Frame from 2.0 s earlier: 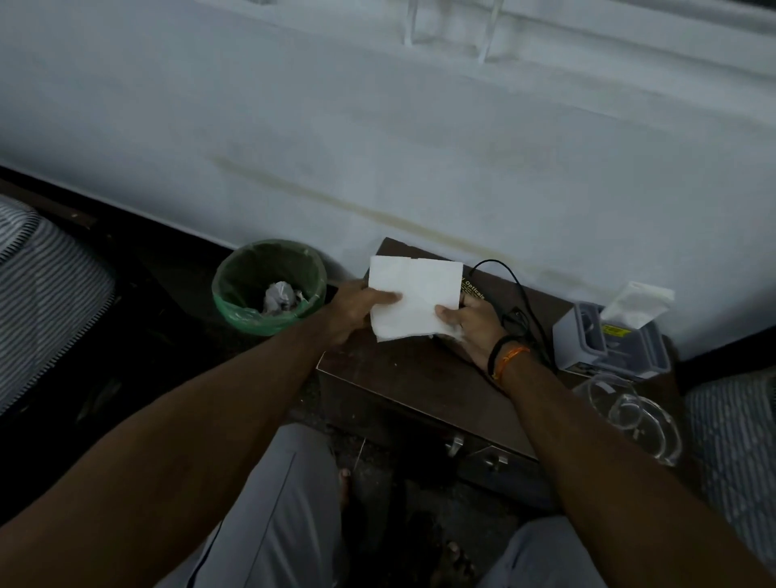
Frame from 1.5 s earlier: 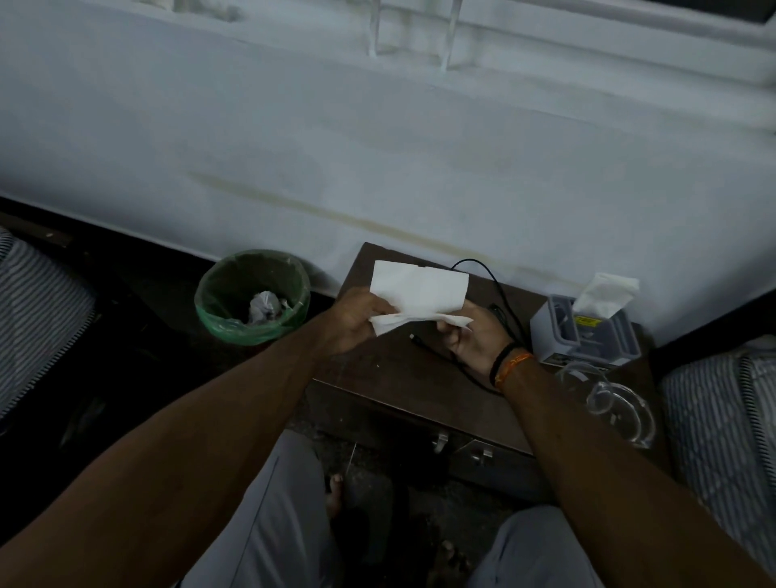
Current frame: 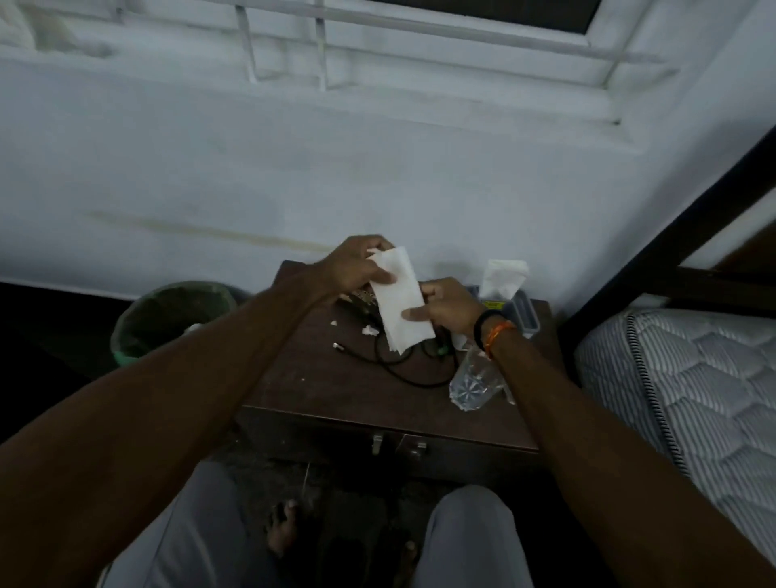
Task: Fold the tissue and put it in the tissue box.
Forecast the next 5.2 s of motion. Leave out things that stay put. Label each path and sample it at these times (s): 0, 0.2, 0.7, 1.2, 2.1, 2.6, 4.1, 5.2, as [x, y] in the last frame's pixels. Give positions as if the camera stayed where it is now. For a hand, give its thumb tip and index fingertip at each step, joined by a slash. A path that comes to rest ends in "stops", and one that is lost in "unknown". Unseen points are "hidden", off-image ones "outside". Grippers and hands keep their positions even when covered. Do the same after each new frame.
white paper tissue: [400, 299] [463, 272] [519, 271] [516, 284] [501, 288] [506, 291] [500, 300] [539, 292]
grey plastic tissue box: [512, 318] [512, 318] [512, 318] [512, 318] [512, 318] [512, 318] [489, 330] [521, 321]
left hand: [393, 281]/[394, 262] [458, 281]/[447, 266] [499, 305]/[495, 292] [497, 313]/[491, 297] [492, 315]/[476, 304] [490, 311]/[473, 291] [479, 311]/[453, 295] [507, 317]/[491, 315]
right hand: [403, 314]/[403, 305] [465, 293]/[466, 279] [513, 296]/[519, 284] [514, 306]/[522, 304] [506, 306]/[507, 303] [509, 305]/[515, 297] [507, 318]/[522, 306] [575, 315]/[573, 314]

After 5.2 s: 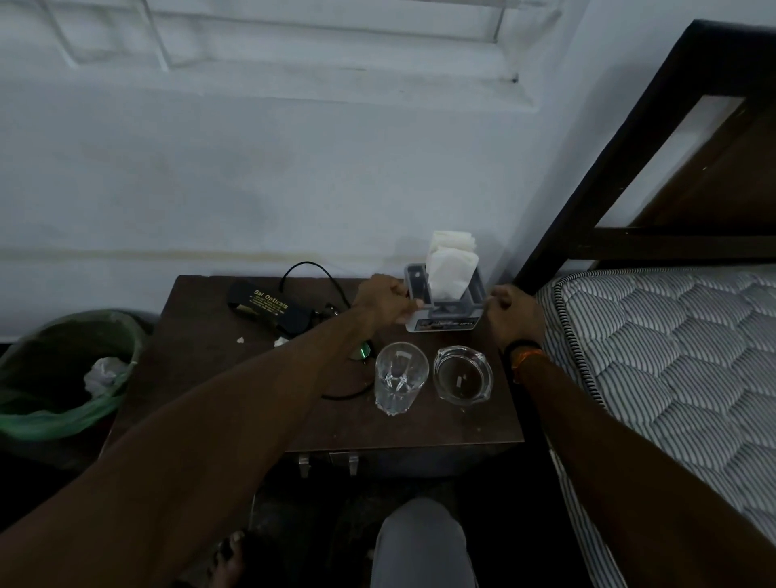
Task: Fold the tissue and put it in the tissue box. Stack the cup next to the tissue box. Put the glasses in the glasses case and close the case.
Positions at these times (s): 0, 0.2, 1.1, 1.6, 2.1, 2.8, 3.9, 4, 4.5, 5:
clear drinking cup: [400, 376] [400, 376] [398, 377] [475, 348] [477, 356] [486, 357] stops
left hand: [423, 308]/[407, 308] [375, 316]/[384, 328] [349, 414]/[356, 372] [414, 404]/[405, 356] [425, 359]/[398, 356] [465, 390]/[455, 358] [428, 355]/[429, 300] [427, 356]/[419, 304] [406, 398]/[414, 366] [288, 386]/[297, 372]
right hand: [495, 295]/[495, 293] [477, 320]/[474, 301] [371, 396]/[410, 360] [450, 358]/[492, 327] [456, 364]/[493, 335] [465, 375]/[497, 334] [503, 314]/[486, 312] [506, 317]/[492, 311] [508, 403]/[503, 400] [366, 380]/[363, 388]

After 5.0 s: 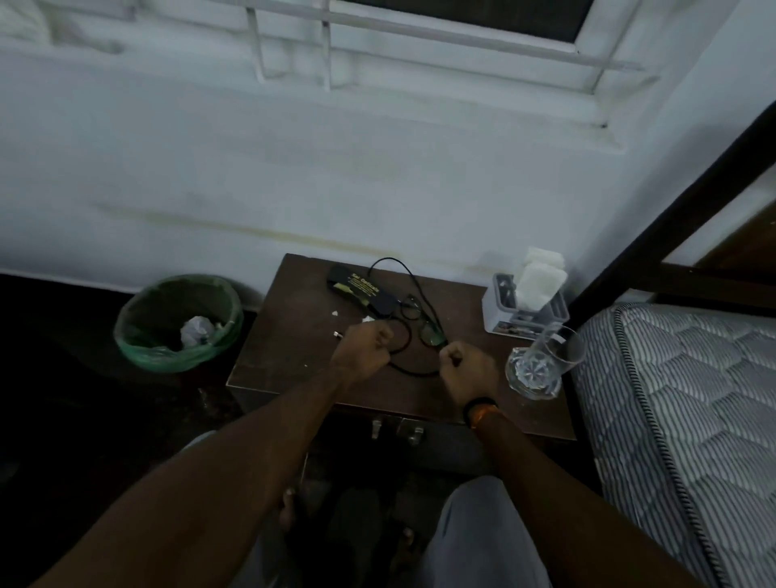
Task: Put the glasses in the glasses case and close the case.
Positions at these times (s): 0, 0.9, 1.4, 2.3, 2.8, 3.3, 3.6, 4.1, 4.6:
black glasses case: [361, 290] [351, 285] [342, 287] [338, 281] [325, 285] [340, 284] stops
yellow cleaning cloth: [350, 292] [350, 292] [350, 292] [337, 293] [325, 289] [339, 289] stops
left hand: [382, 352]/[388, 343] [322, 315]/[315, 302] [323, 291]/[307, 283] [329, 301]/[317, 287] [324, 299]/[313, 286] [325, 301]/[314, 288] [326, 302]/[314, 290] [316, 296]/[299, 292] [306, 294]/[296, 292]
right hand: [447, 358]/[445, 364] [353, 297]/[365, 272] [349, 292]/[351, 273] [355, 260]/[367, 260] [328, 291]/[346, 284] [364, 281]/[375, 292] [376, 286]/[380, 287] [371, 290]/[376, 282] [365, 290]/[376, 290]

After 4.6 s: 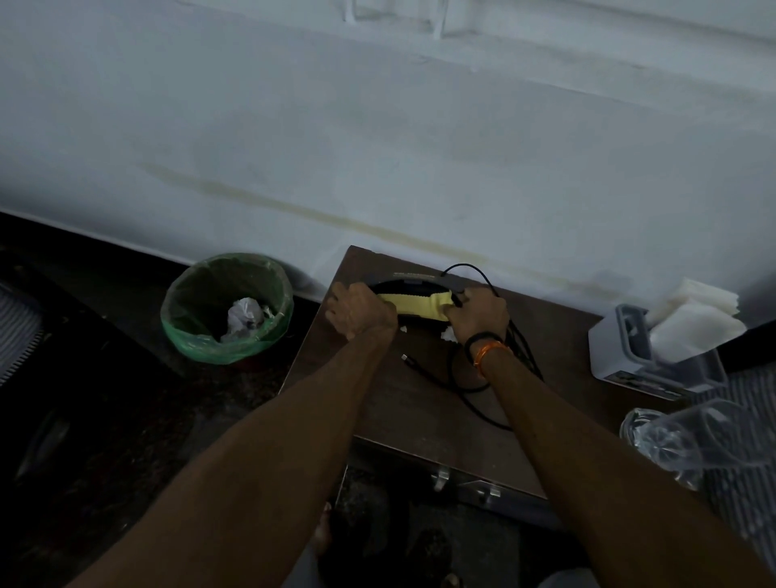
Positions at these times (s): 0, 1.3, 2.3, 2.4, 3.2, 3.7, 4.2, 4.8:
black glasses case: [412, 296] [410, 294] [408, 297] [409, 296] [410, 297] [399, 298] [391, 299] [386, 301]
yellow cleaning cloth: [415, 304] [408, 304] [415, 321] [418, 323] [380, 318] stops
black-framed eyeglasses: [508, 357] [508, 357] [508, 357] [516, 362] [507, 315] [402, 302] [389, 301] [385, 305]
left hand: [373, 302]/[360, 296] [377, 298]/[376, 293] [372, 310]/[366, 305] [370, 309]/[358, 298] [382, 289]/[376, 269] [377, 290]/[373, 275] [363, 307]/[365, 275] [397, 334]/[364, 271]
right hand: [444, 305]/[457, 305] [448, 308]/[444, 298] [526, 362]/[524, 355] [515, 362]/[534, 358] [520, 322]/[520, 318] [422, 301]/[420, 292] [413, 308]/[415, 298] [417, 300]/[408, 298]

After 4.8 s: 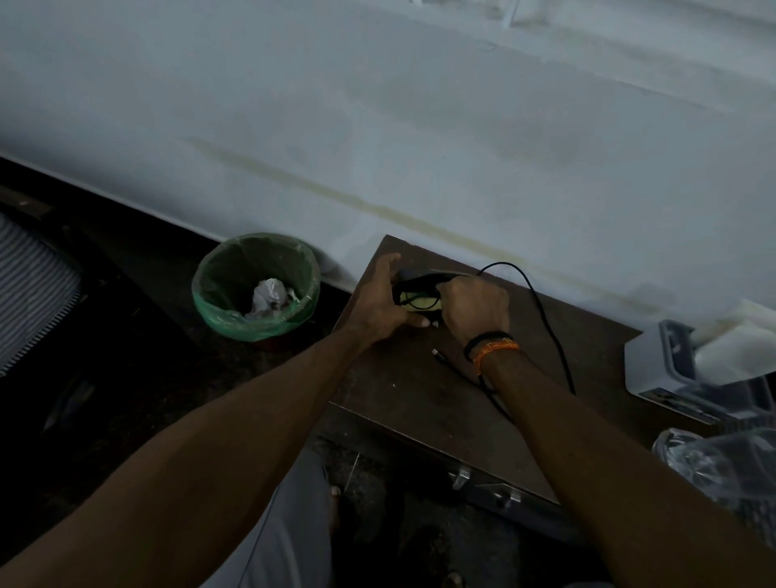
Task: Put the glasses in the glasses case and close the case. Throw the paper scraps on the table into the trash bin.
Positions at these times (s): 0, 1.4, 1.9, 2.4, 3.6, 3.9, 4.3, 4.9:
black glasses case: [422, 293] [442, 295] [438, 302] [436, 303] [550, 287] [568, 292] [556, 297] [570, 314]
black-framed eyeglasses: [423, 297] [443, 309] hidden hidden hidden hidden hidden hidden
black data cable: [553, 336] [553, 336] [553, 336] [553, 336] [553, 336] [561, 365] [539, 362] [513, 346]
left hand: [430, 328]/[401, 262] [422, 328]/[414, 275] [421, 325]/[412, 282] [425, 305]/[411, 288] [497, 346]/[511, 325] [560, 367]/[580, 335] [536, 358]/[540, 328] [441, 314]/[451, 299]
right hand: [454, 296]/[445, 293] [501, 302]/[494, 288] [467, 313]/[476, 288] [464, 316]/[471, 292] [557, 325]/[584, 312] [581, 328]/[606, 315] [579, 333]/[600, 315] [547, 329]/[536, 315]

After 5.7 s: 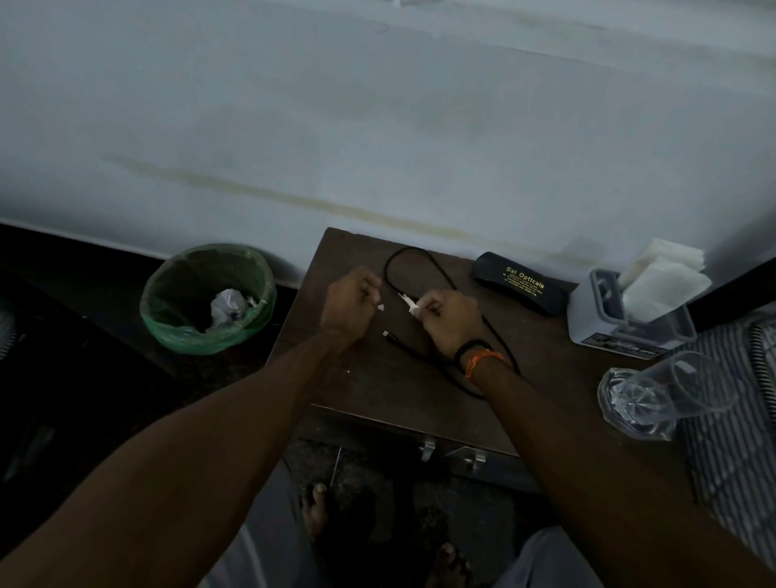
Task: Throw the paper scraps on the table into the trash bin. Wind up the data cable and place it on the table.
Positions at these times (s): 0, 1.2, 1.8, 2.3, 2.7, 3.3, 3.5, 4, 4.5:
larger white paper scrap: [412, 306] [377, 292] [274, 272] hidden hidden hidden hidden hidden hidden
black data cable: [455, 291] [455, 291] [455, 291] [455, 291] [455, 291] [455, 291] [455, 291] [441, 328] [435, 316]
left hand: [364, 300]/[375, 288] [363, 292]/[367, 289] [271, 276]/[271, 270] [210, 295]/[209, 302] [198, 301]/[199, 302] [280, 273]/[285, 271] [339, 290]/[342, 286] [401, 352]/[398, 339] [434, 344]/[430, 340]
right hand: [419, 310]/[417, 313] [381, 298]/[381, 299] [319, 286]/[308, 282] [263, 282]/[253, 284] [246, 290]/[237, 280] [338, 289]/[324, 286] [407, 303]/[392, 298] [469, 334]/[458, 339] [444, 307]/[442, 325]

